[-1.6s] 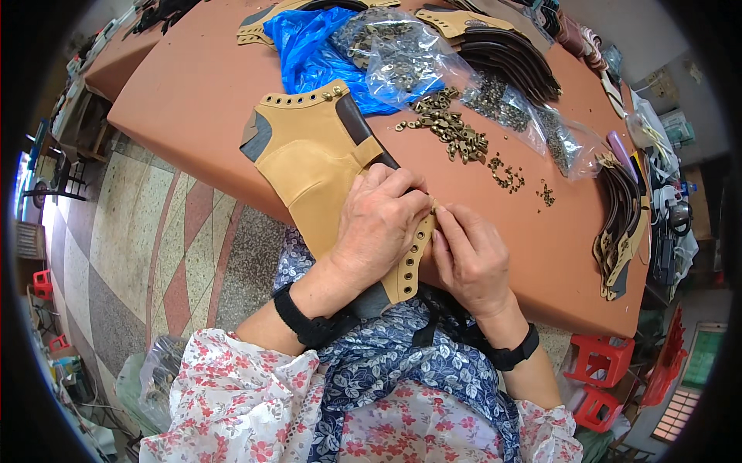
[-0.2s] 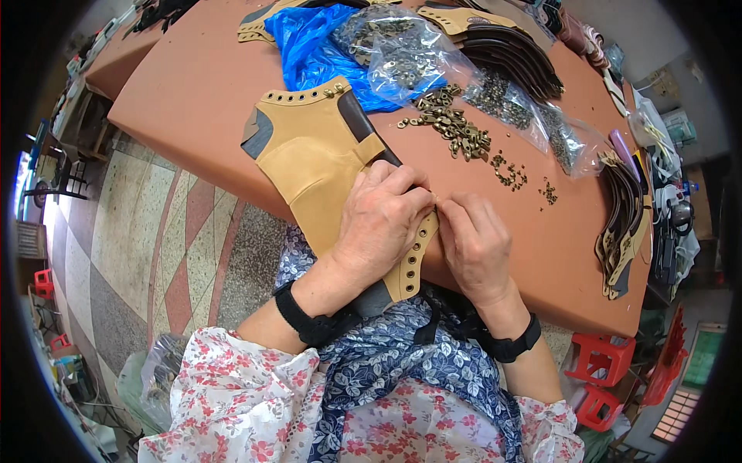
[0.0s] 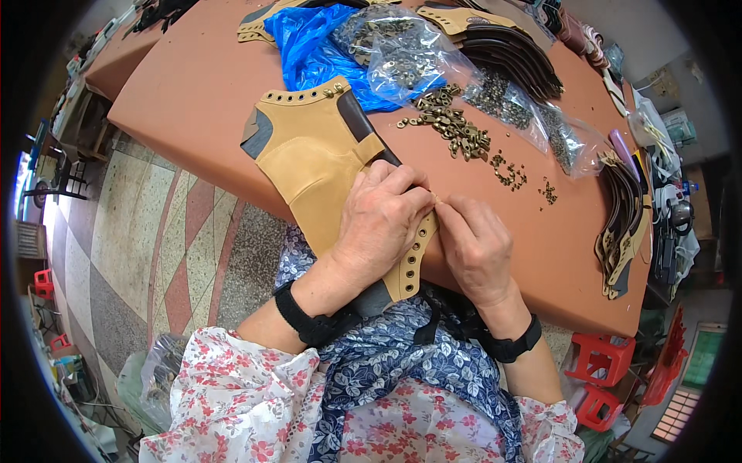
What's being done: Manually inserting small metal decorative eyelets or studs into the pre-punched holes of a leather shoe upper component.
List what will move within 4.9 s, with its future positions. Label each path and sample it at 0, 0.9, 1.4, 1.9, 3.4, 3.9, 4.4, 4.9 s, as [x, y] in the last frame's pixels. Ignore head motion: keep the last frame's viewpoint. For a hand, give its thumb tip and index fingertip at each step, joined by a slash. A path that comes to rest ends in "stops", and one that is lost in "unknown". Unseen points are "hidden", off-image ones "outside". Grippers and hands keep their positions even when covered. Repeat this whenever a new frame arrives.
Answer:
right hand: [444, 222]/[443, 203] [449, 224]/[442, 206] [442, 228]/[438, 201] [442, 237]/[438, 212] [445, 211]/[445, 205] stops

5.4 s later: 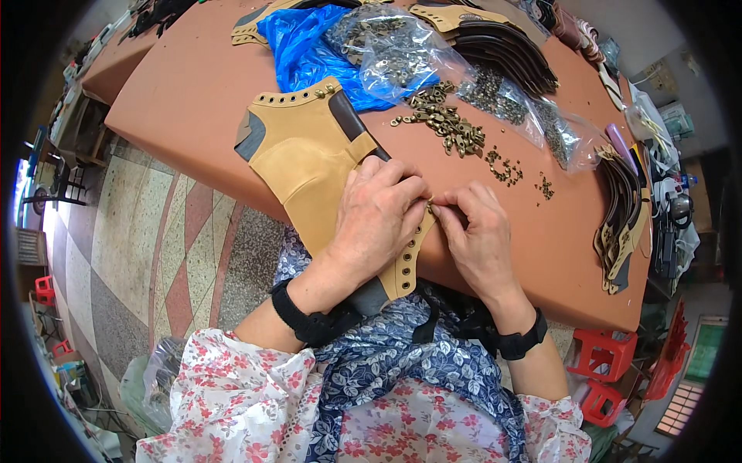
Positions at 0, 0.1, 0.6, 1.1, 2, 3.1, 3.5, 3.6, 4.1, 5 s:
right hand: [439, 207]/[442, 202] [439, 208]/[441, 203] [435, 216]/[437, 210] [442, 215]/[446, 210] [441, 214]/[439, 200] [435, 228]/[433, 206] [451, 220]/[450, 203] [461, 214]/[461, 203] [452, 209]/[456, 206] [438, 205]/[441, 199]

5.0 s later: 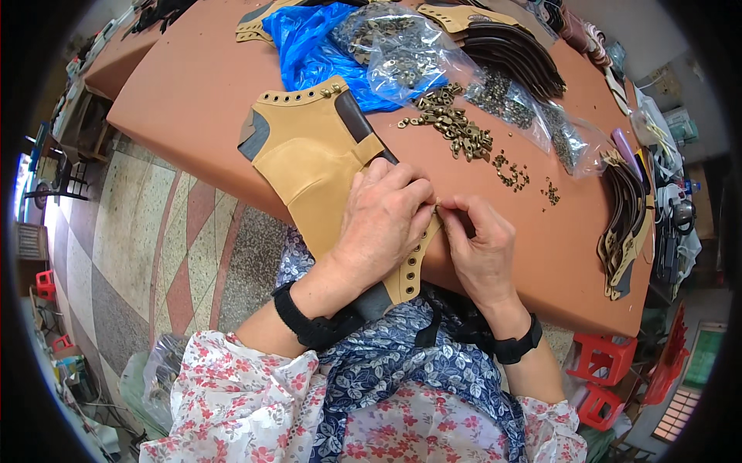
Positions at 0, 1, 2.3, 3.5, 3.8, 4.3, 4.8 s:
right hand: [445, 209]/[448, 203] [444, 214]/[446, 211] [444, 214]/[444, 209] [441, 225]/[443, 205] [437, 232]/[441, 206] [441, 234]/[441, 209] [435, 237]/[437, 206]

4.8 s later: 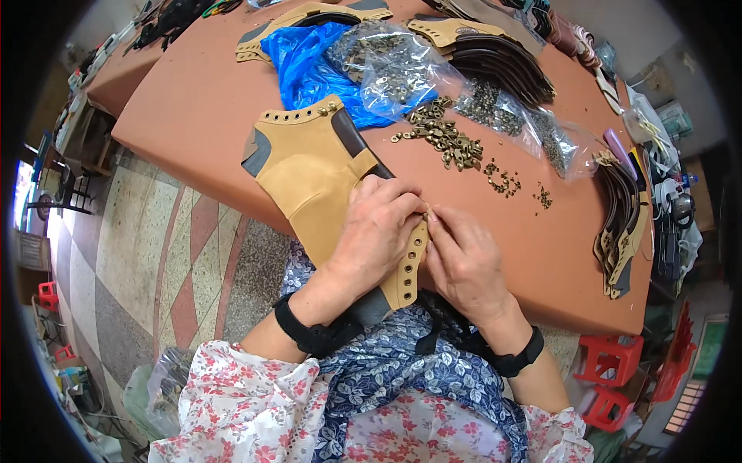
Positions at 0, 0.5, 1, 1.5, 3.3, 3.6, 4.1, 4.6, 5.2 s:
tan leather shoe upper: [327, 197] [332, 192] [331, 192] [338, 192] stops
left hand: [416, 217]/[418, 207] [401, 242]/[409, 212] [356, 309]/[406, 248] [358, 296]/[414, 243] [423, 247]/[426, 220] [422, 240]/[424, 229] [411, 239]/[426, 224] [407, 234]/[420, 221] [411, 223]/[420, 210]
right hand: [431, 246]/[431, 215] [493, 221]/[492, 210] [508, 199]/[513, 201] [512, 194]/[517, 195] [444, 228]/[442, 223] [437, 235]/[433, 230] [446, 233]/[443, 220] [435, 250]/[434, 226] [434, 250]/[435, 226]

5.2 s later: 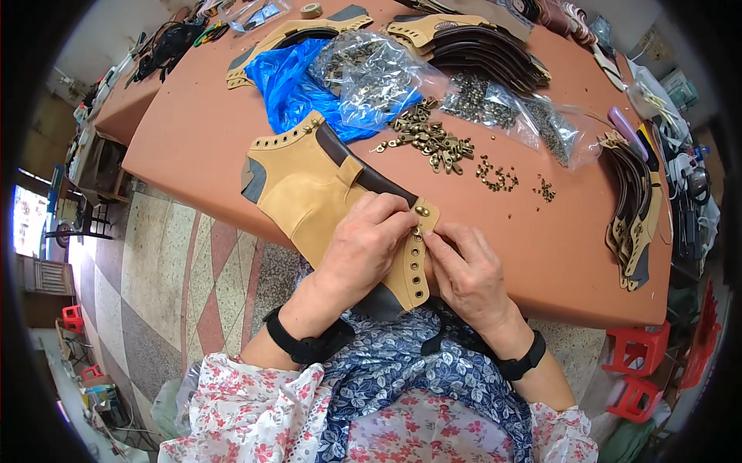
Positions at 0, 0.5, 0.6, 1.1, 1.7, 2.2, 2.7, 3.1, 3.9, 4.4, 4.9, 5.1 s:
left hand: [406, 230]/[413, 218] [407, 227]/[411, 216] [407, 227]/[412, 215] [401, 242]/[413, 217] [395, 250]/[412, 222] [398, 250]/[414, 223] [406, 251]/[418, 222] stops
right hand: [433, 256]/[430, 232] [435, 250]/[433, 228] [434, 250]/[431, 226] [430, 252]/[428, 225] [491, 231]/[492, 217] [511, 217]/[516, 217] [436, 232]/[439, 228] [432, 227]/[433, 220] [435, 230]/[435, 222] [429, 227]/[431, 222] [430, 226]/[433, 222] [436, 224]/[439, 220]

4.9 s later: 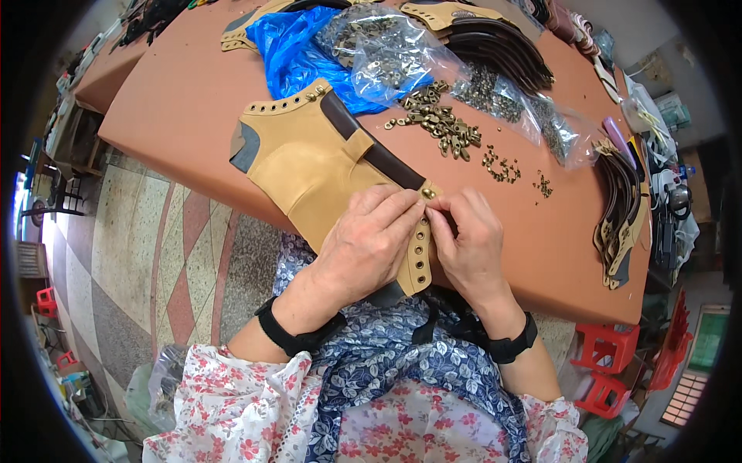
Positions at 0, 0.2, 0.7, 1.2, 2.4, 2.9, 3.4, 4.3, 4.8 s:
right hand: [432, 211]/[436, 207] [438, 210]/[443, 207] [436, 209]/[439, 206] [437, 210]/[437, 203] [440, 218]/[439, 206] [439, 214]/[437, 205] [435, 210]/[437, 205] [432, 212]/[436, 209] [447, 222]/[447, 211]

